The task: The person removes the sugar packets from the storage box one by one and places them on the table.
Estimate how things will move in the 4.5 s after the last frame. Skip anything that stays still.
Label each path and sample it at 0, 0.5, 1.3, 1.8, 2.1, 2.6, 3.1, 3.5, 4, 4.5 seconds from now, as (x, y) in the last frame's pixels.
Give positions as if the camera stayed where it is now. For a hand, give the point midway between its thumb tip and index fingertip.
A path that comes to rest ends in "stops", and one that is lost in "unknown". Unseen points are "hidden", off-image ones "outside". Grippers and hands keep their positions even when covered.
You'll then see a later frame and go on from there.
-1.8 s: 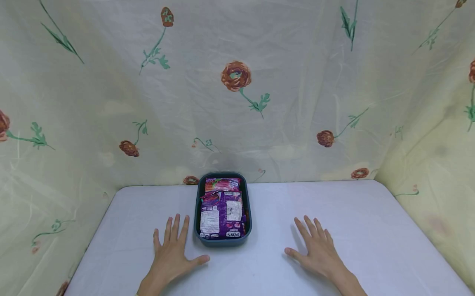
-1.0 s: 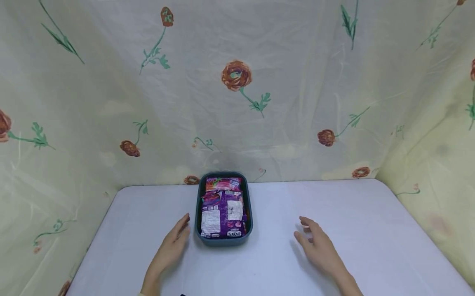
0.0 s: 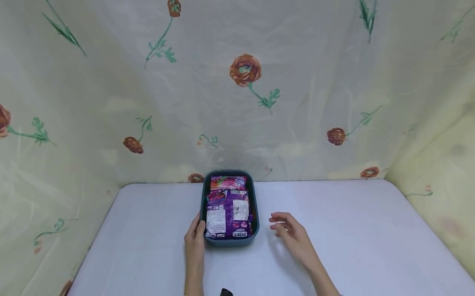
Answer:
purple candy packet with white back labels: (228, 215) (228, 215) (228, 215) (228, 215) (225, 212) (225, 212) (226, 212) (229, 211) (236, 206) (248, 199)
right hand: (279, 215) (261, 211) (252, 209) (249, 210) (246, 208) (244, 208) (247, 206) (252, 201) (260, 196) (272, 192)

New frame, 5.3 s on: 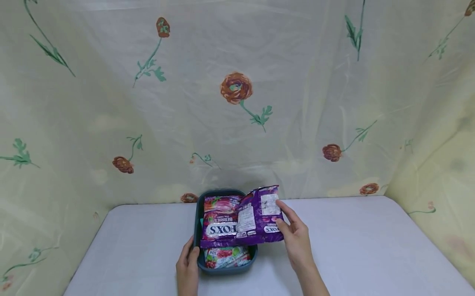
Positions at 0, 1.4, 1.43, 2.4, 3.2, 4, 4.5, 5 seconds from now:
purple candy packet with white back labels: (258, 216) (276, 218) (276, 218) (273, 225) stops
right hand: (283, 206) (300, 206) (300, 206) (294, 214) (295, 219) (298, 220) (305, 221) (286, 223)

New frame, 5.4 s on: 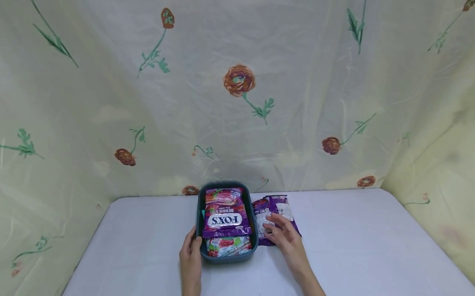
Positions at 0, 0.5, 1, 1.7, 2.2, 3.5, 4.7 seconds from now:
right hand: (279, 216) (275, 213) (266, 214) (256, 207) (249, 205) (243, 201) (239, 205)

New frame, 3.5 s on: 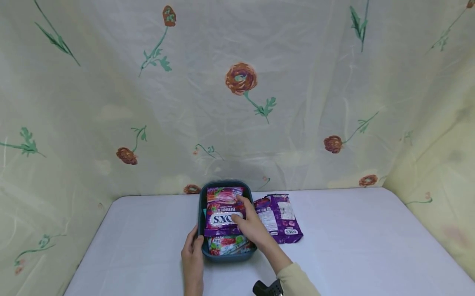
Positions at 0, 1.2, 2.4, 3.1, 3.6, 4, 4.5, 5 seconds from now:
purple and pink Fox's Berries candy packet: (226, 211) (223, 213) (224, 217) (228, 216) (230, 220) (234, 220) (238, 218) (247, 214)
right hand: (244, 200) (241, 204) (241, 203) (247, 201) (251, 204) (256, 206) (260, 205) (270, 201)

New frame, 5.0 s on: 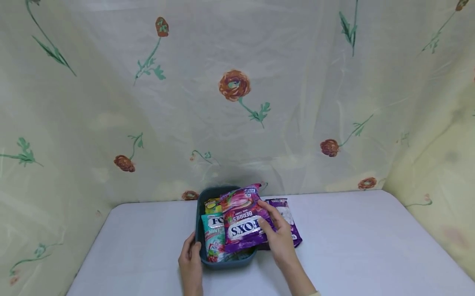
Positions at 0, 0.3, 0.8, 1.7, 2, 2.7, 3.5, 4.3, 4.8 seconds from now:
purple and pink Fox's Berries candy packet: (244, 219) (246, 218) (253, 216) (259, 214) (257, 215) (262, 213) (273, 210) (282, 208) (287, 208)
right hand: (266, 205) (269, 205) (275, 203) (280, 201) (280, 201) (284, 200) (295, 197) (304, 195) (308, 196)

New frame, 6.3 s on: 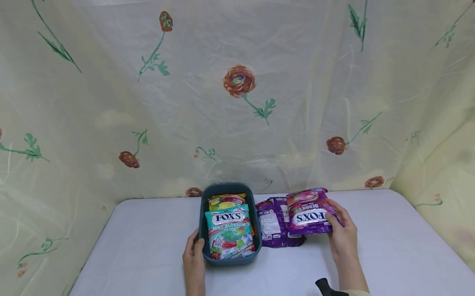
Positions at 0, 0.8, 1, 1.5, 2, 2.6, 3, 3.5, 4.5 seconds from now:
purple and pink Fox's Berries candy packet: (310, 212) (317, 217) (318, 219) stops
right hand: (331, 200) (338, 205) (341, 208) (342, 212) (342, 215) (344, 214) (353, 205) (335, 198) (300, 198)

